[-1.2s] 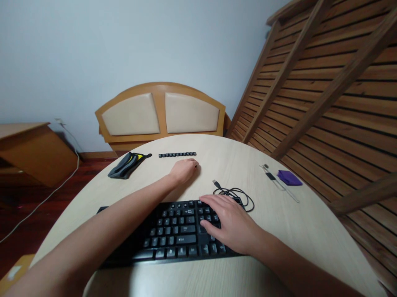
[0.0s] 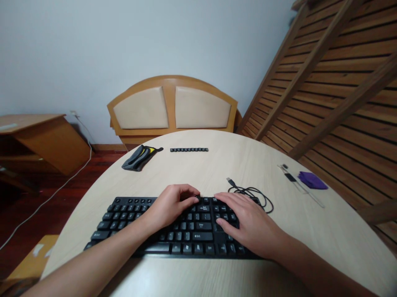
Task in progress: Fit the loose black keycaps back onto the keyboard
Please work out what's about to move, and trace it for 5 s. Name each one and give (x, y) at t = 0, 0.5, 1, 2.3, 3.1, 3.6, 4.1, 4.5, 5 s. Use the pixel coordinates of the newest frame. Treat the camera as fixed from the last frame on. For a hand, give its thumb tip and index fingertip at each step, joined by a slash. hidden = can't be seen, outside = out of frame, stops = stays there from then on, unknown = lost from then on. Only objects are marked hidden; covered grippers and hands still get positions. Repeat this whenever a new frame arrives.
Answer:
black wired keyboard: (187, 225) (187, 225) (187, 225) (187, 225) (187, 224) (216, 200) stops
black keycap: (207, 149) (207, 149) (207, 149) (207, 149) (207, 149) (207, 149) (207, 149) (207, 149) (211, 157)
left hand: (198, 200)/(200, 198) (199, 201)/(203, 200) (199, 201)/(208, 203) (200, 202)/(203, 201) (199, 199)/(199, 192) (215, 230)/(214, 198) (218, 226)/(216, 199) stops
right hand: (221, 218)/(214, 198) (220, 218)/(213, 199) (220, 218)/(213, 199) (219, 219)/(213, 199) (221, 218)/(215, 199) (242, 195)/(237, 181) (225, 167)/(225, 165) (211, 154)/(209, 146) (213, 158)/(212, 157)

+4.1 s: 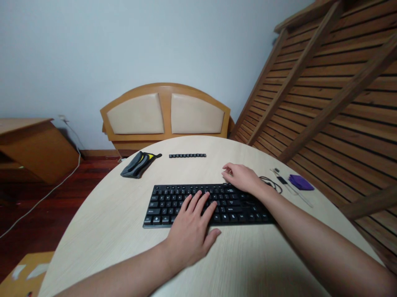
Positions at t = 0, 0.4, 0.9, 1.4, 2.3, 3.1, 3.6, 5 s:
black keycap: (204, 155) (204, 155) (210, 162) (222, 179) (220, 182) (220, 185) stops
right hand: (224, 172)/(223, 170) (209, 159)/(206, 152) (211, 164)/(210, 162) (221, 180)/(218, 180) (220, 185)/(218, 185) stops

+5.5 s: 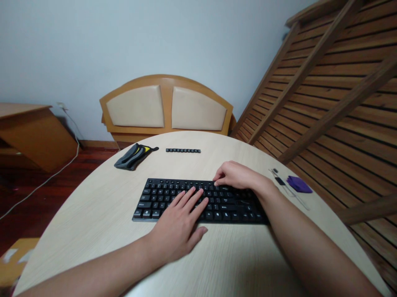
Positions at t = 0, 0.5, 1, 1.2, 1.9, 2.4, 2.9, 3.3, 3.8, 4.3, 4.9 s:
black keycap: (199, 151) (199, 151) (199, 151) (201, 153) (212, 176) (210, 180) stops
right hand: (215, 184)/(214, 184) (209, 169)/(207, 164) (199, 156)/(200, 150) (200, 156)/(203, 154) (213, 177)/(211, 179) (212, 182)/(210, 183) (214, 183)/(209, 179) (212, 183)/(208, 182) stops

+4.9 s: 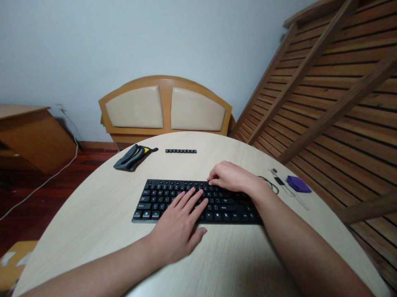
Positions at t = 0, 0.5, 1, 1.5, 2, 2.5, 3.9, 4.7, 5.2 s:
black keycap: (195, 151) (195, 151) (195, 151) (195, 151) (195, 151) (195, 151) (201, 181) stops
right hand: (211, 182)/(208, 184) (211, 182)/(208, 184) (211, 183)/(209, 184) (211, 183)/(208, 186) (208, 171)/(207, 174) (195, 158)/(196, 148) (203, 182)/(201, 182) stops

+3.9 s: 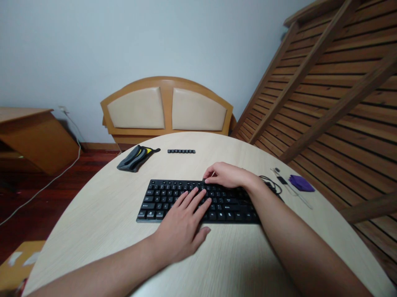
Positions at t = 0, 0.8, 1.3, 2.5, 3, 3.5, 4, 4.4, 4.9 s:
black keycap: (194, 151) (194, 151) (194, 151) (194, 151) (194, 151) (194, 151) (194, 151) (194, 151) (199, 167)
right hand: (206, 182)/(203, 182) (205, 182)/(204, 184) (205, 182)/(205, 183) (205, 182)/(205, 183) (205, 182)/(205, 183) (206, 183)/(205, 184) (202, 168)/(200, 164) (193, 156)/(194, 149) (200, 167)/(200, 166)

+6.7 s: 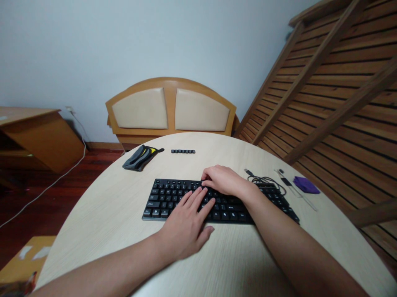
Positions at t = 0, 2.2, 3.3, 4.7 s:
black keycap: (194, 152) (191, 161) (196, 180) (197, 181)
left hand: (212, 228)/(215, 201) (191, 162)/(194, 162) (197, 182)/(198, 181) (198, 183)/(200, 183)
right hand: (203, 183)/(203, 182) (214, 200)/(208, 184) stops

